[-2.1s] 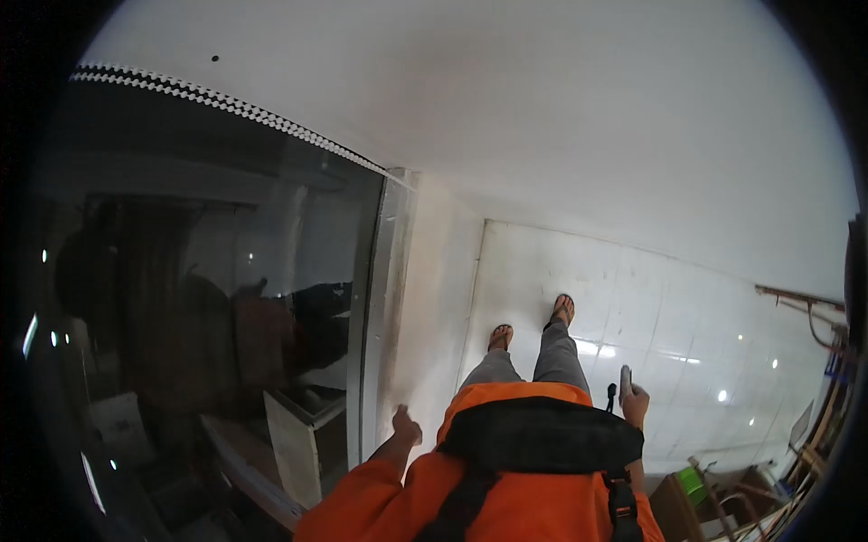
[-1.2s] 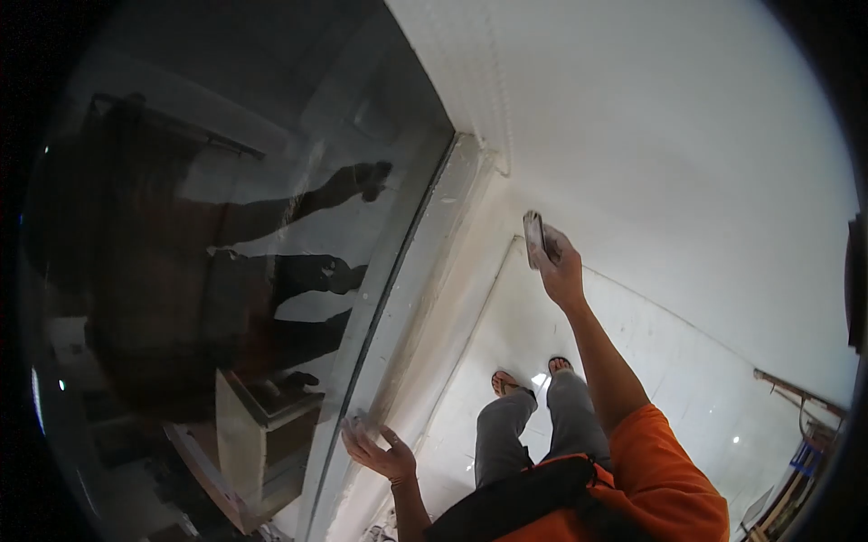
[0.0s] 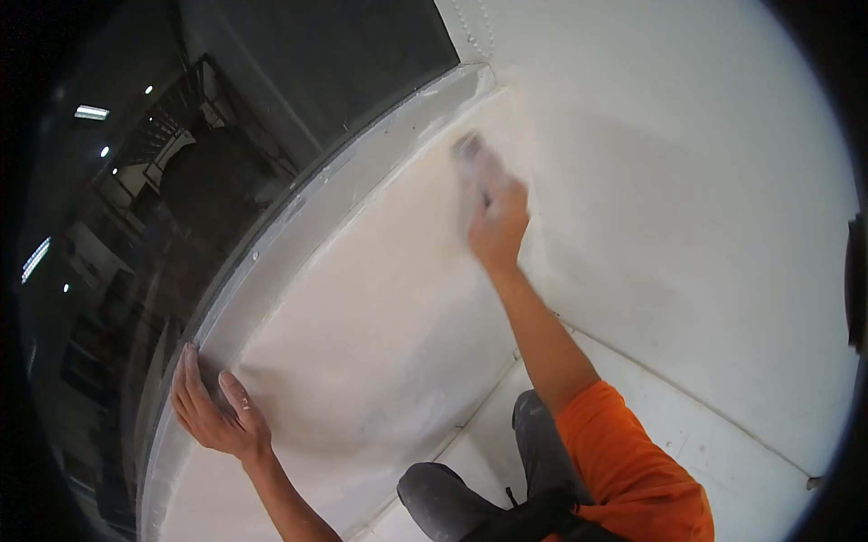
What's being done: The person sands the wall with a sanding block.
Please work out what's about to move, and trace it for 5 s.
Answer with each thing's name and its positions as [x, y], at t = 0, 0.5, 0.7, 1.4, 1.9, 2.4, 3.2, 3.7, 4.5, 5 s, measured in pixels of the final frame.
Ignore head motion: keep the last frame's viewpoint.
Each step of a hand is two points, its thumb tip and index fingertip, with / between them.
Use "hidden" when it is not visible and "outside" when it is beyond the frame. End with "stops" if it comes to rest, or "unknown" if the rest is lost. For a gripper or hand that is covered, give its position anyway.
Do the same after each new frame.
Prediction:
dusty grey sanding block: [475, 163] [479, 190] [501, 132] [493, 130] [467, 176] [489, 129] [491, 136] [419, 209] [380, 249] [352, 282]
left hand: [220, 370]/[195, 349] [218, 371]/[194, 351] [217, 381]/[193, 360] [217, 379]/[194, 361] [218, 383]/[195, 363] [218, 382]/[193, 362] [218, 383]/[194, 362] stops
right hand: [482, 184]/[492, 156] [481, 202]/[486, 175] [498, 152]/[507, 127] [498, 154]/[509, 130] [473, 195]/[469, 167] [485, 143]/[492, 112] [476, 158]/[482, 125] [429, 223]/[428, 189] [383, 270]/[371, 240] [377, 301]/[352, 278]

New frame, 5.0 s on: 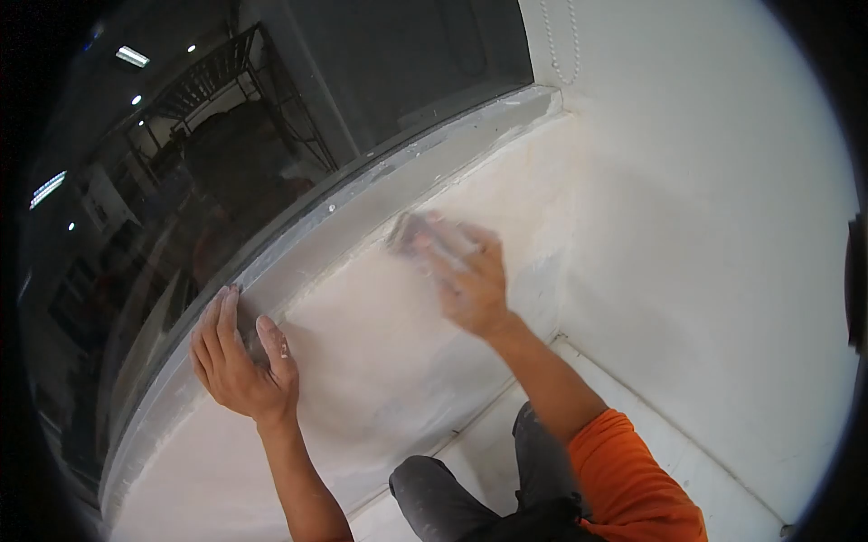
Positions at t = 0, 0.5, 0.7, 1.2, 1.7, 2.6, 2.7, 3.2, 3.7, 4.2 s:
dusty grey sanding block: [418, 240] [501, 189] [500, 192] [480, 228] [553, 197] [559, 223] [526, 231] [544, 223] [559, 215] [528, 227]
right hand: [433, 263]/[424, 233] [500, 213]/[507, 184] [496, 221]/[505, 190] [485, 250]/[485, 222] [547, 214]/[557, 191] [543, 237]/[558, 220] [524, 249]/[538, 227] [526, 243]/[536, 222] [550, 226]/[565, 210] [523, 246]/[532, 222]

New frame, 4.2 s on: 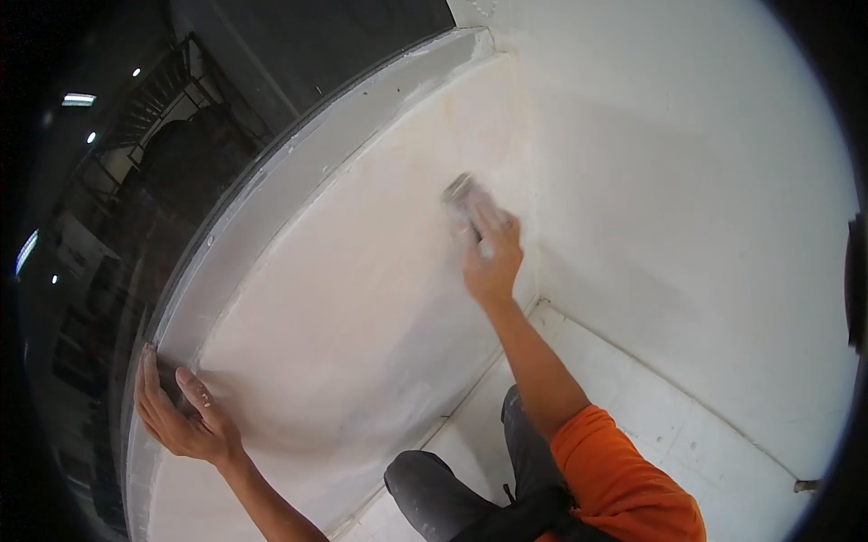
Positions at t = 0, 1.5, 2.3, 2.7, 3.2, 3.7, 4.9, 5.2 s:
dusty grey sanding block: [467, 202] [491, 185] [501, 165] [457, 204] [459, 192] [485, 268] [536, 342] [540, 341]
left hand: [173, 369]/[153, 349] [174, 368]/[151, 348] [174, 371]/[153, 352] [176, 367]/[153, 349] [173, 368]/[152, 351] [189, 418]/[141, 403] [381, 403]/[458, 386] [327, 474]/[399, 461]
right hand: [465, 225]/[470, 195] [485, 205]/[498, 181] [481, 181]/[496, 154] [455, 228]/[460, 197] [450, 221]/[462, 188] [483, 278]/[489, 237] [536, 351]/[535, 324] [539, 350]/[541, 326]

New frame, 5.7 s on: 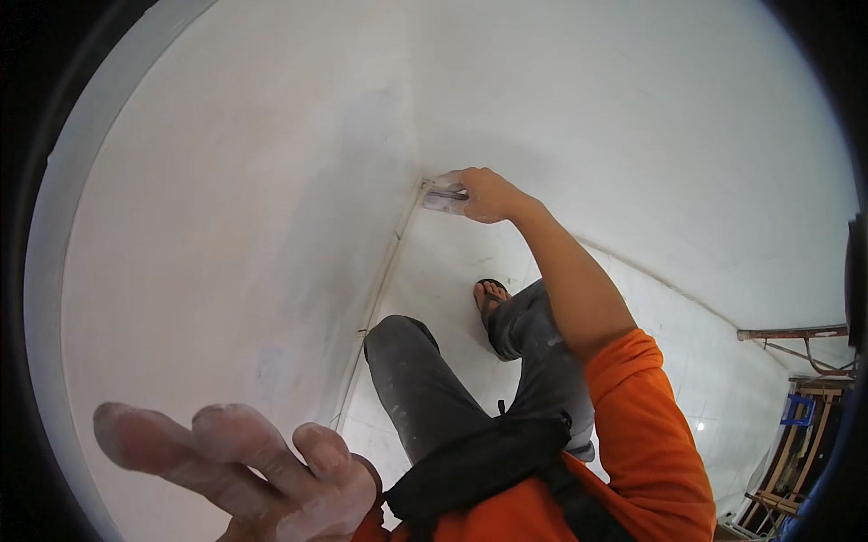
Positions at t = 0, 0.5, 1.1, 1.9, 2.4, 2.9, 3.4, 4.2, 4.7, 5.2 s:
dusty grey sanding block: [446, 196] [445, 200] [447, 201] [444, 203] [444, 203] [435, 155] [367, 79] [355, 76] [365, 1] outside
right hand: [449, 208]/[442, 184] [450, 212]/[443, 183] [454, 211]/[443, 184] [451, 214]/[441, 188] [448, 213]/[437, 188] [431, 165]/[427, 136] [363, 90]/[377, 62] [352, 96]/[358, 66] [355, 26]/outside [319, 16]/outside

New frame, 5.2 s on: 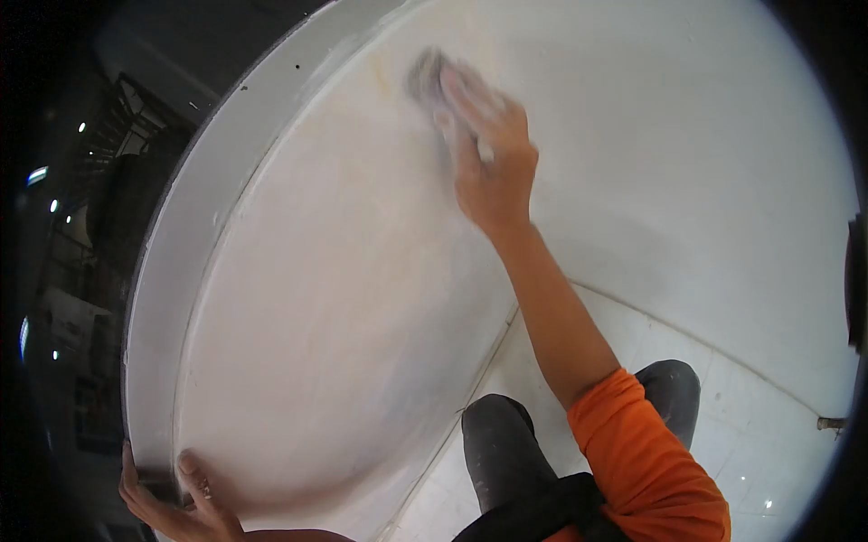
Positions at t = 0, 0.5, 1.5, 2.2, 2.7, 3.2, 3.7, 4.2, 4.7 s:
dusty grey sanding block: [438, 88] [462, 150] [499, 184] [470, 201] [430, 238] [384, 359] [399, 323] [451, 214] [508, 162]
left hand: [172, 450]/[124, 444] [165, 458]/[116, 453] [191, 437]/[133, 438] [154, 430]/[106, 426] [151, 429]/[104, 422] [151, 413]/[106, 411] [150, 430]/[103, 427] [146, 433]/[100, 432] [145, 440]/[107, 438]
right hand: [445, 122]/[442, 81] [465, 182]/[469, 144] [491, 206]/[504, 177] [465, 226]/[472, 193] [429, 270]/[424, 242] [410, 351]/[385, 341] [416, 334]/[396, 326] [458, 239]/[450, 210] [498, 174]/[512, 148]

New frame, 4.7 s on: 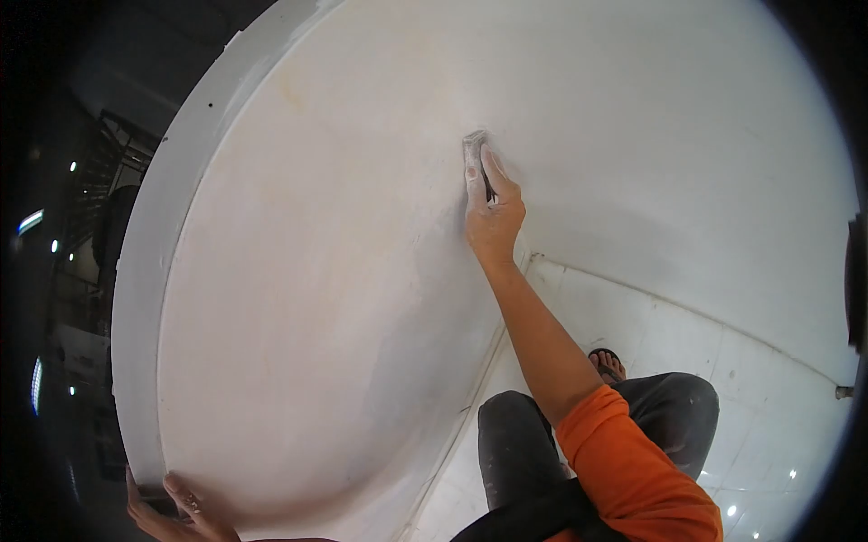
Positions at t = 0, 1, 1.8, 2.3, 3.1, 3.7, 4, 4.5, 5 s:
dusty grey sanding block: [477, 164] [461, 207] [493, 254] [496, 225] [417, 92] [449, 134] outside outside outside
left hand: [158, 474]/[125, 474] [151, 471]/[118, 473] [141, 481]/[112, 482] [135, 470]/[110, 470] [140, 474]/[109, 468] [132, 476]/[101, 475] [135, 474]/[102, 473] [135, 473]/[102, 474] [125, 473]/[94, 470]
right hand: [468, 178]/[480, 148] [447, 241]/[452, 213] [482, 257]/[493, 240] [486, 224]/[494, 207] [423, 125]/[431, 89] [442, 147]/[447, 113] outside outside outside

